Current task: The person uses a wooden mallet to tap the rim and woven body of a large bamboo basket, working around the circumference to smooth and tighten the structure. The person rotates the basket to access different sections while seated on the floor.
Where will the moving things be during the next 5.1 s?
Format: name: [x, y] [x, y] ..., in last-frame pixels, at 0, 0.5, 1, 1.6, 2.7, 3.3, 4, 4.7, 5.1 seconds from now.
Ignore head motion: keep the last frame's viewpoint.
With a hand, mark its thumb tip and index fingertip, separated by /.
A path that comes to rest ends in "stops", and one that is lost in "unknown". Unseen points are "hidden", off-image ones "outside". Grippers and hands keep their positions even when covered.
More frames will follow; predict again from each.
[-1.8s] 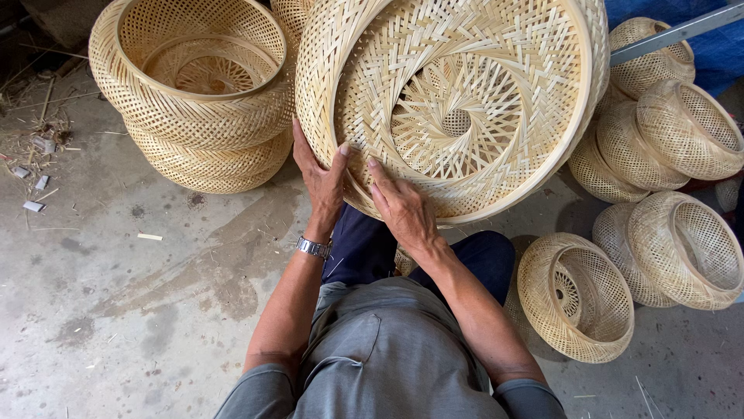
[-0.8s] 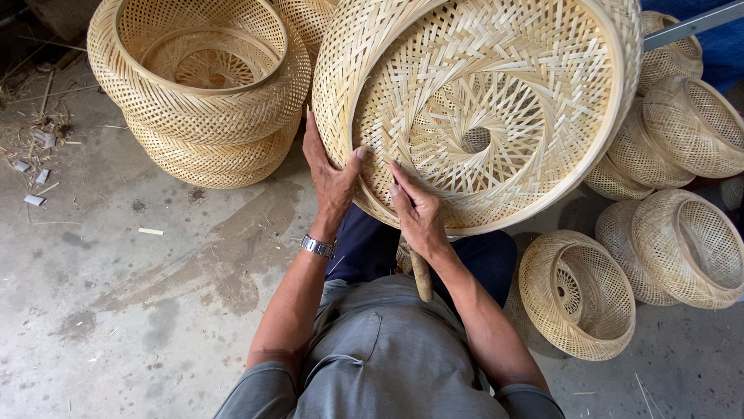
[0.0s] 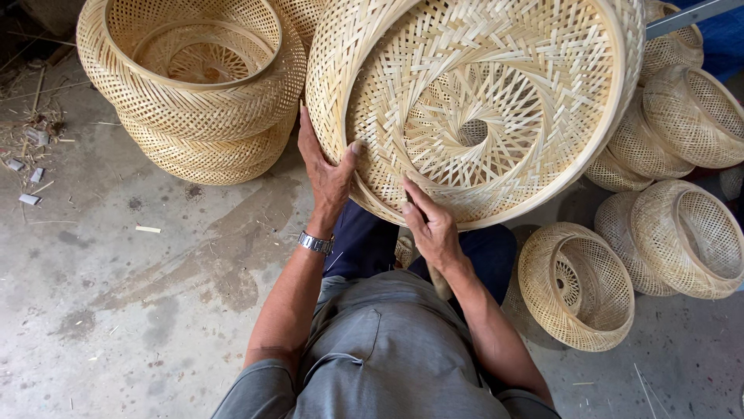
wooden-handled knife: [425, 242] [435, 228] [435, 227] [539, 255] [470, 235] [463, 228] [454, 256] [469, 230] [454, 237]
left hand: [359, 145]/[301, 109] [358, 146]/[301, 109] [358, 144]/[302, 108] [347, 142]/[295, 108] [350, 133]/[298, 99] stops
right hand: [409, 202]/[414, 173] [399, 209]/[402, 167] [400, 200]/[401, 167] [585, 219]/[597, 199] [418, 219]/[419, 175] [408, 206]/[393, 179] [403, 241]/[386, 217] [409, 207]/[398, 172] [397, 218]/[381, 198]

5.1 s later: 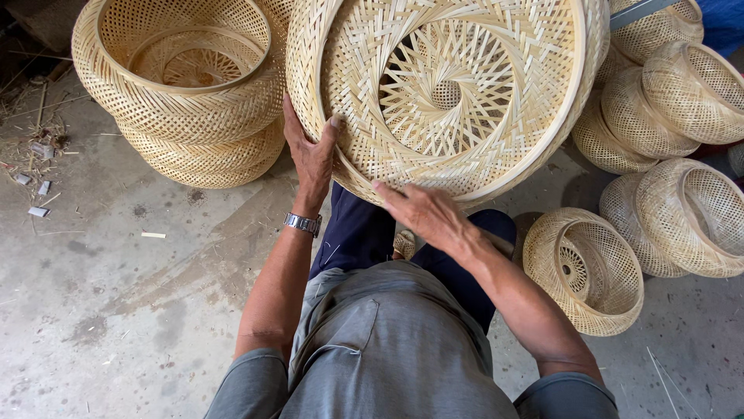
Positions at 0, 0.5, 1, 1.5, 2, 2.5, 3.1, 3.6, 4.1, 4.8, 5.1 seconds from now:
wooden-handled knife: [448, 222] [428, 216] [434, 213] [422, 224] [428, 251] [416, 212] [428, 212] [418, 226] [406, 204] stops
right hand: [390, 207]/[373, 187] [383, 199]/[384, 157] [377, 191]/[367, 158] [373, 208]/[361, 182] [364, 254]/[344, 230] [376, 197]/[374, 157] [391, 176]/[395, 147] [377, 206]/[374, 178] [370, 182]/[370, 158] [367, 184]/[367, 160] [364, 185]/[364, 162]

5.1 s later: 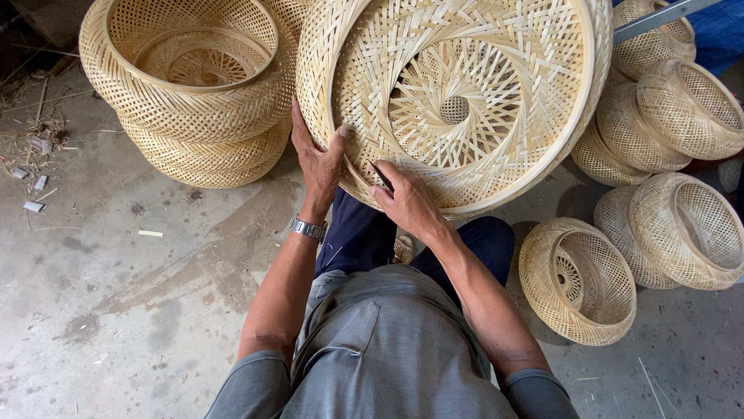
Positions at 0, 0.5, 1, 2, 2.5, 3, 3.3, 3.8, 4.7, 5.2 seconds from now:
large woven bamboo basket: [453, 80] [456, 79] [448, 80] [436, 72] [437, 73] [442, 73] [442, 74] [443, 73] [420, 79] [419, 82]
wooden-handled knife: [413, 208] [490, 258] [491, 272] [486, 254] [433, 205] [431, 204] [431, 205] [430, 208] [529, 243] [524, 245]
left hand: [346, 131]/[293, 103] [339, 128]/[297, 96] [336, 122]/[300, 94] [333, 123]/[293, 98] [337, 123]/[291, 100] [340, 124]/[294, 99] [339, 123]/[292, 99] [339, 126]/[296, 99] [313, 132]/[297, 104] [312, 141]/[299, 113]
right hand: [371, 190]/[371, 167] [500, 219]/[486, 210] [520, 235]/[501, 223] [468, 220]/[461, 207] [395, 196]/[397, 172] [390, 197]/[394, 168] [389, 197]/[394, 171] [388, 198]/[392, 171] [546, 207]/[540, 195] [539, 208]/[531, 196]

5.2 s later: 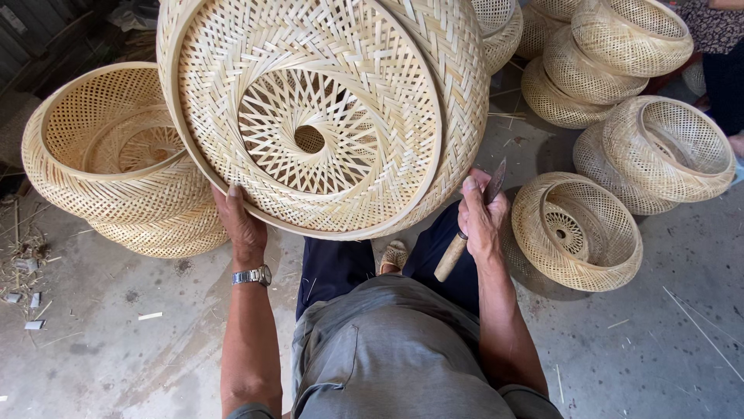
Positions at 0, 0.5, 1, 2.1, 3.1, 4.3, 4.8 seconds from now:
large woven bamboo basket: [322, 99] [329, 99] [335, 100] [350, 105] [356, 108] stops
wooden-handled knife: [471, 221] [473, 220] [490, 215] [541, 124] [537, 127] [532, 140] [533, 138]
left hand: [234, 189]/[220, 164] [238, 191]/[215, 169] [243, 190]/[212, 169] [249, 187]/[216, 158] stops
right hand: [470, 182]/[463, 172] [477, 179]/[469, 179] [522, 166]/[511, 146] [454, 113]/[445, 50] [454, 114]/[445, 58] [458, 120]/[457, 56] [454, 120]/[451, 56]

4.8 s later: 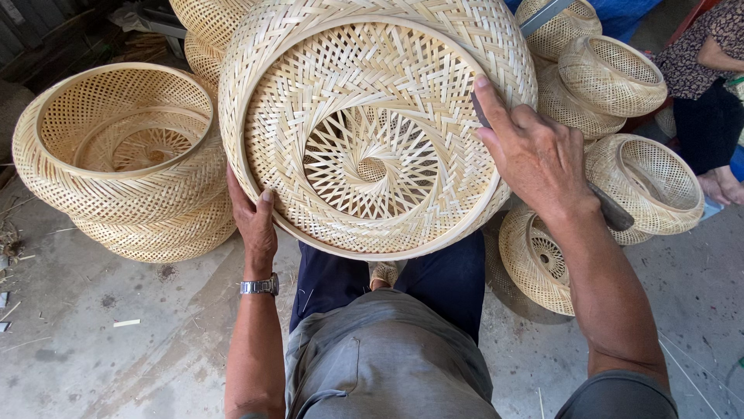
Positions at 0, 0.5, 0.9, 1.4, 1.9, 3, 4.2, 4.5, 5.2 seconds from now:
large woven bamboo basket: [377, 121] [375, 121] [375, 120] [366, 114] [364, 106] [347, 108] [362, 107] stops
wooden-handled knife: [551, 163] [547, 170] [546, 168] [495, 234] [466, 272] [457, 244] [501, 185] [500, 192] [496, 209]
left hand: [270, 190]/[232, 160] [269, 190]/[232, 160] [269, 192]/[232, 160] [263, 189]/[228, 161] [264, 182]/[226, 159] [254, 176]/[219, 163] [259, 162]/[229, 142] stops
right hand: [475, 141]/[481, 82] [478, 133]/[469, 95] [474, 132]/[468, 92] [515, 153]/[529, 111] [473, 222]/[457, 221] [469, 191]/[453, 196] [438, 214]/[405, 188] [427, 219]/[397, 199] [422, 212]/[397, 195]

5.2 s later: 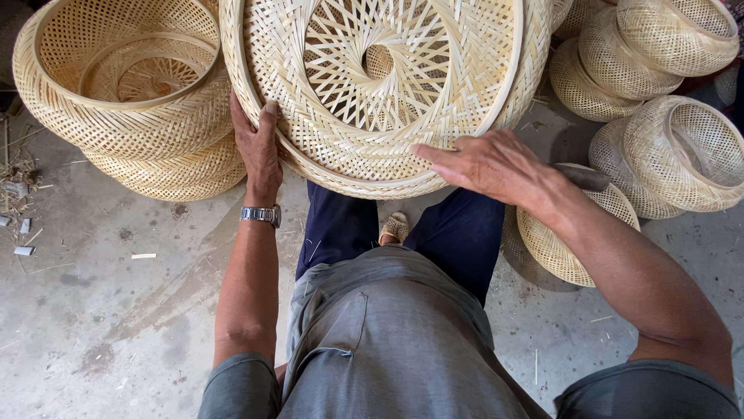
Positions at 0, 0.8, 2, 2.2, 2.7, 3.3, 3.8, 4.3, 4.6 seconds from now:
large woven bamboo basket: [384, 49] [391, 48] [400, 53] [399, 53] [396, 52] [392, 53] stops
wooden-handled knife: [523, 172] [464, 188] [449, 190] [449, 170] [448, 205] [500, 197] [520, 199] [516, 192] [514, 192]
left hand: [271, 106]/[239, 84] [281, 105]/[237, 79] [289, 106]/[242, 80] [287, 108]/[241, 82] [282, 107]/[237, 82] [277, 110]/[238, 85] stops
right hand: [441, 171]/[415, 151] [400, 198]/[378, 158] [389, 177]/[362, 154] [390, 153]/[366, 123] [396, 201]/[385, 170] [449, 183]/[445, 139] [449, 198]/[430, 155] [442, 192]/[420, 154] [442, 192]/[421, 153]

